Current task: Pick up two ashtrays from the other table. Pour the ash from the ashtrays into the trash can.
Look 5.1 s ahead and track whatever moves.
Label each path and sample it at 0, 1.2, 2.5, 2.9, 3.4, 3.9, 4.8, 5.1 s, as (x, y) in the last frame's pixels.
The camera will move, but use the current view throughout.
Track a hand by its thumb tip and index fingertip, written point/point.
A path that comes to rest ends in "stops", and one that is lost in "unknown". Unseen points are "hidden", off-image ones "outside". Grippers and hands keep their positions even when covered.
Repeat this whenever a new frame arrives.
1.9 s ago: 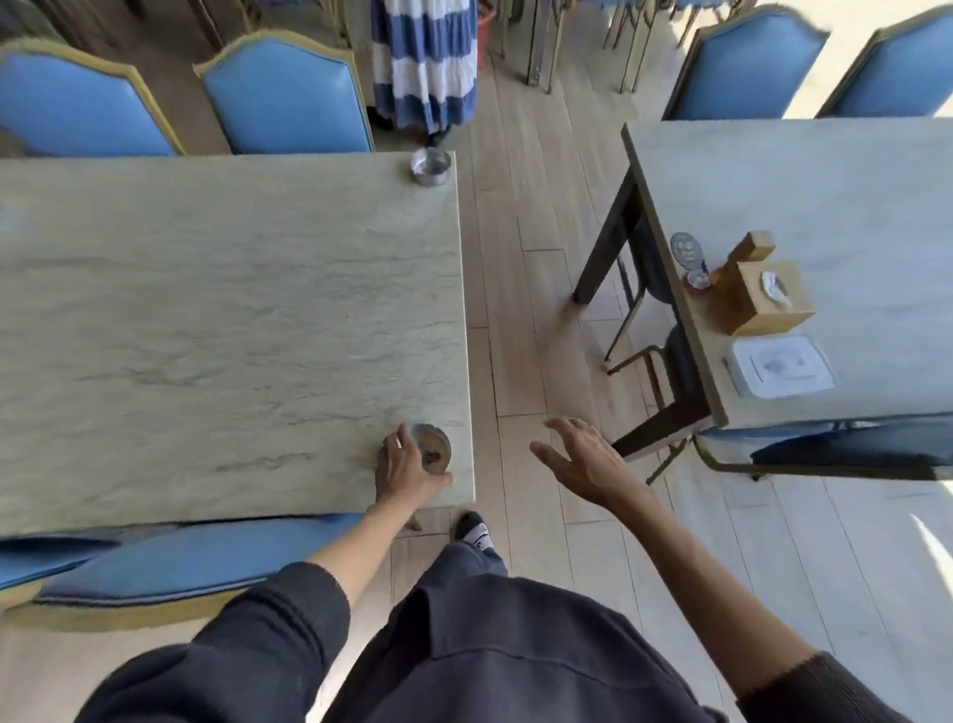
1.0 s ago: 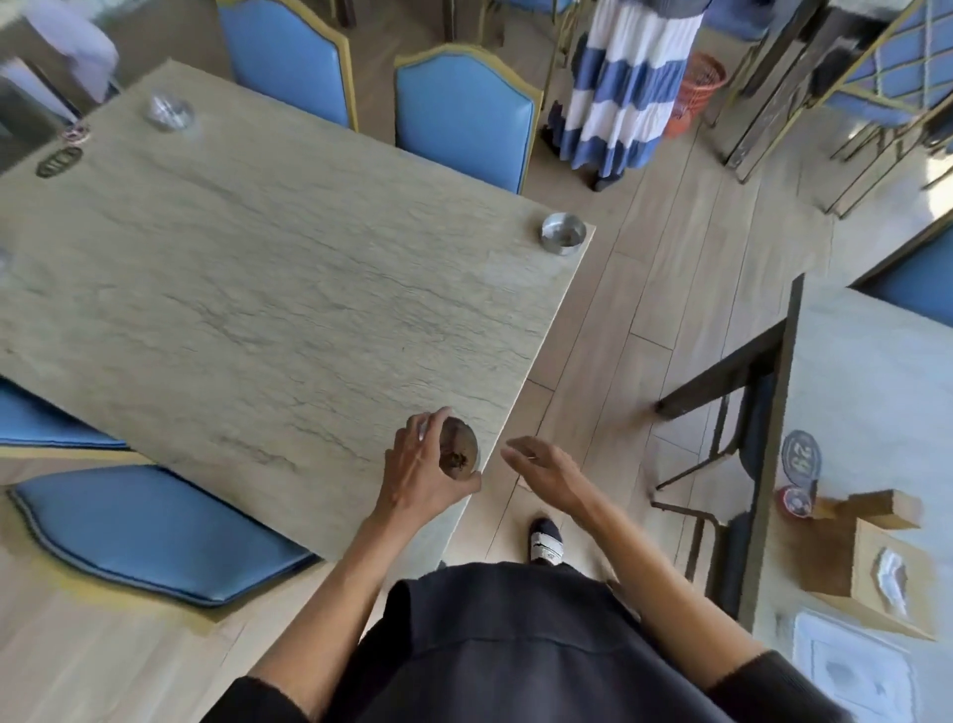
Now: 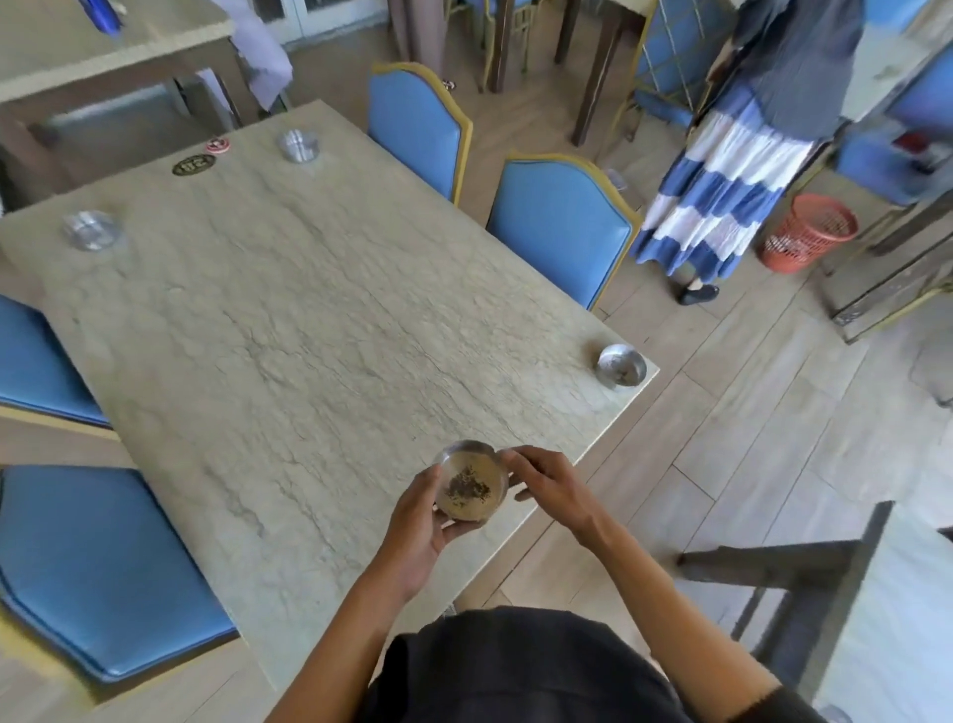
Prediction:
round steel ashtray: (469, 482) (539, 411) (376, 609) outside outside outside outside outside
round steel ashtray: (621, 367) (617, 368) (431, 434) (285, 583) outside outside outside outside
left hand: (445, 462)/(463, 456) (520, 409)/(522, 405) (347, 647)/(353, 613) outside outside outside outside outside
right hand: (506, 451)/(496, 459) (641, 379)/(641, 376) (436, 407)/(416, 423) (267, 547)/(260, 582) (129, 715)/outside outside outside outside

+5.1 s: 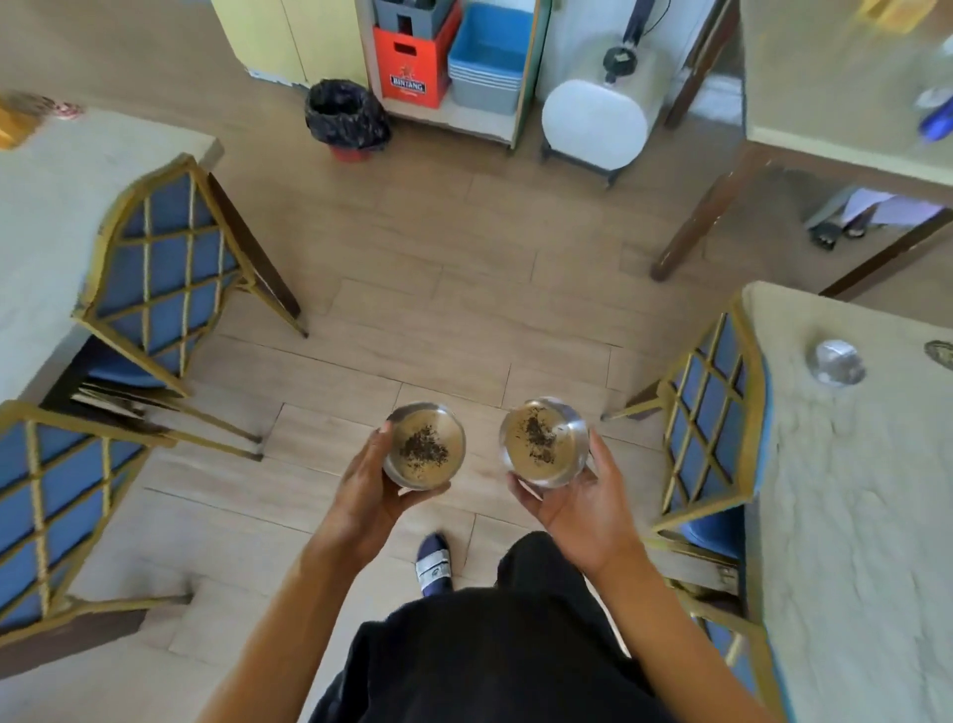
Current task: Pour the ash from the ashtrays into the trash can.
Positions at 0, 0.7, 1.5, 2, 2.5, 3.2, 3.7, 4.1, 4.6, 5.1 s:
round steel ashtray: (423, 446) (409, 189) (299, 10) outside outside outside (298, 63) (306, 80) stops
round steel ashtray: (543, 443) (515, 143) outside outside outside outside (344, 53) (344, 71) (339, 77) (338, 79)
left hand: (391, 428)/(420, 424) (380, 171)/(408, 186) outside/(298, 6) outside outside outside (284, 54)/(296, 61) (294, 70)/(305, 75) stops
right hand: (582, 431)/(541, 428) (537, 120)/(504, 143) outside outside outside outside (345, 42)/(337, 55) (344, 56)/(338, 74) (337, 69)/(331, 75) (336, 78)/(331, 75)

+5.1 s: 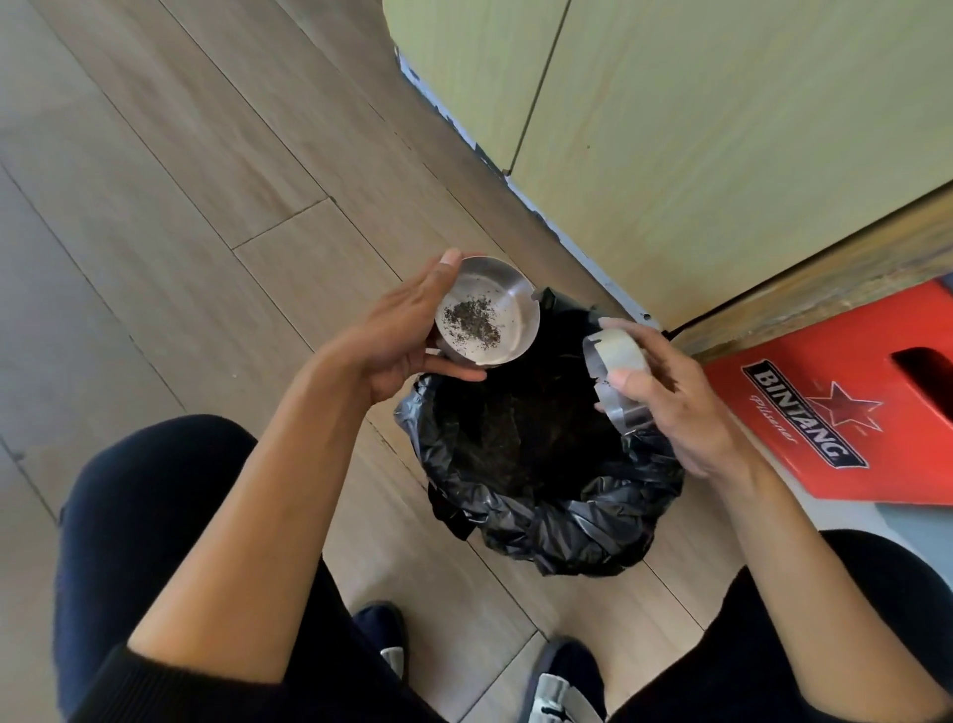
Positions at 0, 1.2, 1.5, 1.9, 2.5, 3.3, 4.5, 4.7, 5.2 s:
round steel ashtray: (485, 312) (474, 316) (476, 317) (485, 314) (529, 294) (528, 355) (569, 376) (567, 409) (583, 406)
round steel ashtray: (618, 380) (586, 382) (581, 395) (652, 364) (694, 348) (743, 334) (754, 334) (751, 335) (738, 334)
left hand: (462, 260)/(493, 271) (450, 260)/(482, 272) (454, 263)/(486, 273) (459, 260)/(491, 282) (500, 261)/(556, 280) (532, 315)/(549, 336) (593, 401)/(586, 330) (595, 437)/(583, 363) (611, 443)/(604, 362)
right hand: (611, 378)/(598, 328) (553, 427)/(594, 330) (551, 436)/(591, 345) (697, 334)/(611, 334) (755, 319)/(644, 308) (815, 312)/(712, 290) (819, 314)/(739, 291) (813, 314)/(730, 294) (806, 316)/(711, 300)

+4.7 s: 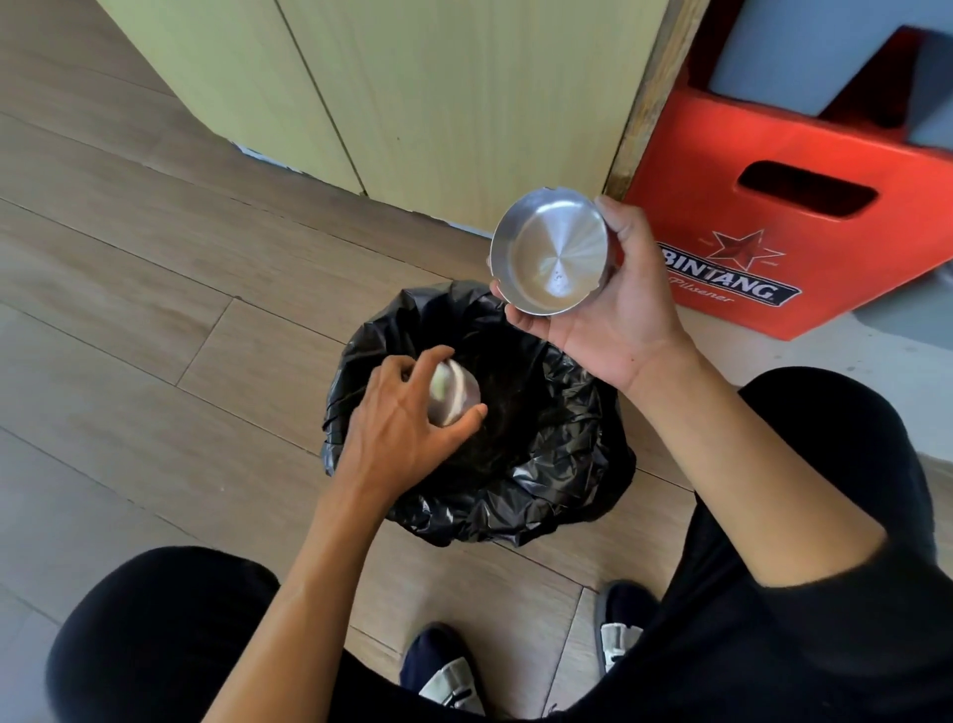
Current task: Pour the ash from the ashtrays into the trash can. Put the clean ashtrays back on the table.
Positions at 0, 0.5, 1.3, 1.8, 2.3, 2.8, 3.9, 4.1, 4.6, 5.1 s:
round steel ashtray: (450, 395) (457, 386) (367, 350) (335, 371) (3, 660) hidden hidden hidden hidden hidden
round steel ashtray: (551, 252) (546, 255) (533, 260) (515, 334) (672, 483) hidden hidden hidden hidden hidden
left hand: (484, 408)/(449, 345) (496, 408)/(461, 337) (322, 312)/(409, 304) (278, 348)/(353, 344) outside/(79, 545) unknown
right hand: (581, 207)/(519, 224) (580, 212)/(518, 234) (562, 214)/(499, 232) (532, 279)/(474, 319) (720, 331)/(593, 439) unknown

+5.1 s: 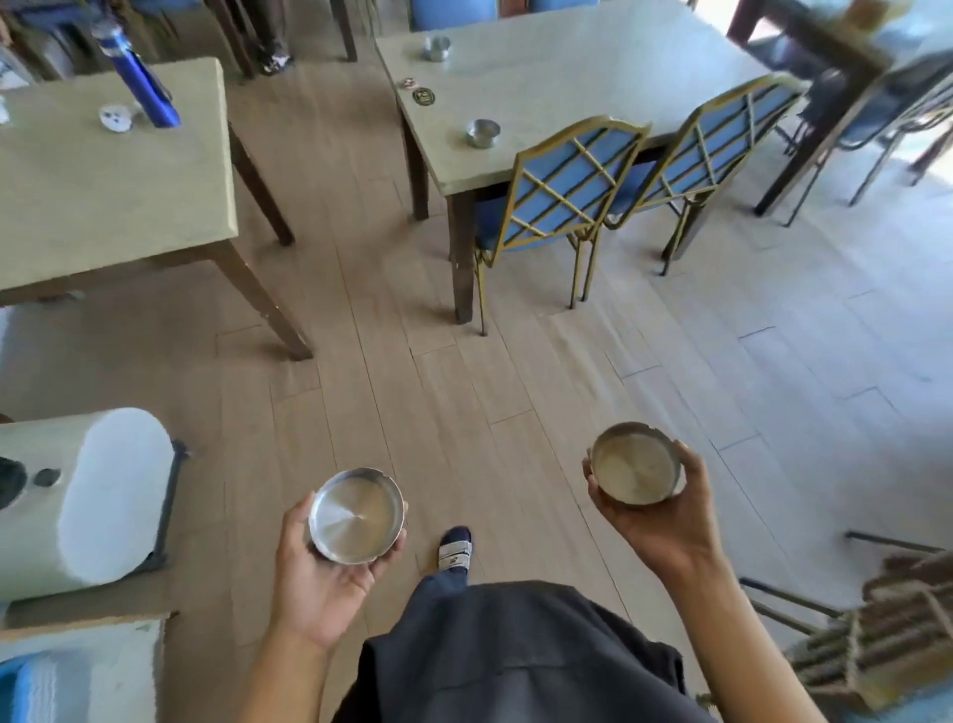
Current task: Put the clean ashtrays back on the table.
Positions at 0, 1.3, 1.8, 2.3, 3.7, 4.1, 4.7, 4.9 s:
round steel ashtray: (356, 516) (732, 184) (790, 116) (820, 90) hidden outside outside outside
round steel ashtray: (634, 464) (899, 233) (914, 166) (949, 113) (775, 64) (750, 59) (735, 69) (734, 73)
left hand: (329, 495)/(365, 487) (734, 151)/(731, 185) (791, 86)/(787, 120) (823, 61)/(810, 96) unknown
right hand: (666, 441)/(610, 445) (945, 198)/(883, 225) outside/(896, 162) outside/(938, 105) (781, 37)/(771, 63) (748, 38)/(749, 55) (737, 48)/(735, 57) (748, 54)/(732, 61)

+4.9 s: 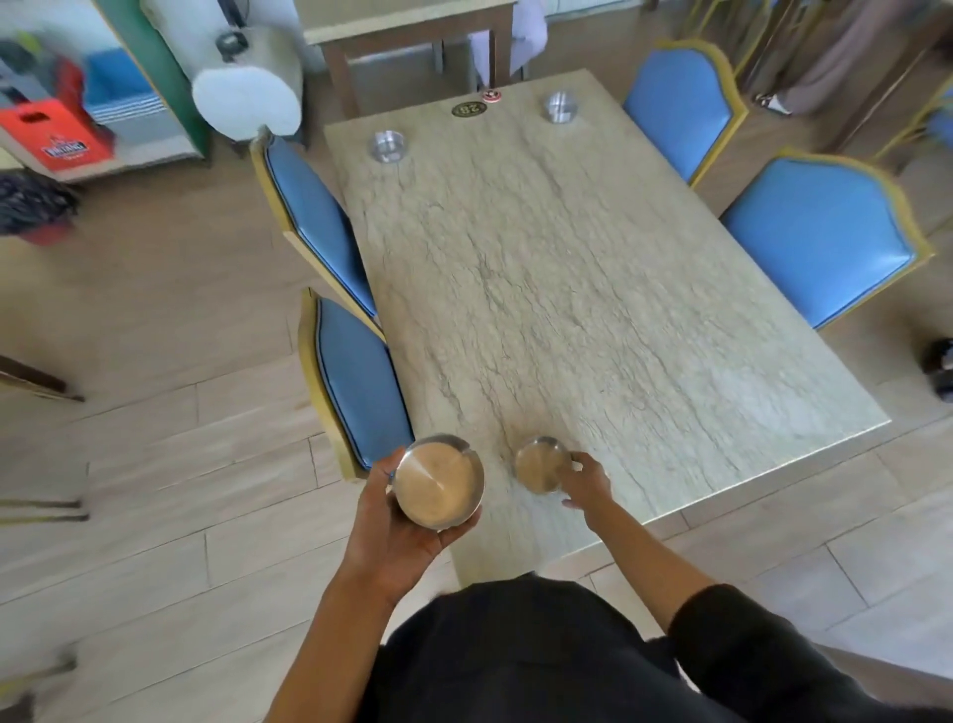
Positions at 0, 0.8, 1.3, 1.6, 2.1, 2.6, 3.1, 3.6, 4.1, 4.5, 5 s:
round steel ashtray: (438, 482) (437, 490) (481, 465) (493, 468) (513, 495) (555, 479) (646, 462) (763, 370) (765, 342) stops
round steel ashtray: (542, 464) (542, 430) (544, 419) (546, 424) stops
left hand: (417, 455)/(443, 454) (409, 467)/(437, 464) (454, 441)/(474, 439) (467, 447)/(489, 442) (492, 473)/(505, 468) (523, 452)/(547, 458) (594, 464)/(612, 474) (697, 377)/(710, 382) (745, 361)/(758, 362) (751, 348)/(756, 356) (771, 340)/(760, 351)
right hand: (557, 473)/(565, 459) (555, 451)/(565, 429) (557, 437)/(565, 415) (564, 441)/(568, 417) (570, 440)/(588, 431) (582, 475)/(575, 467) (675, 469)/(667, 467) (790, 372)/(783, 371) (791, 351)/(798, 358) (781, 350)/(794, 350) (780, 338)/(783, 337)

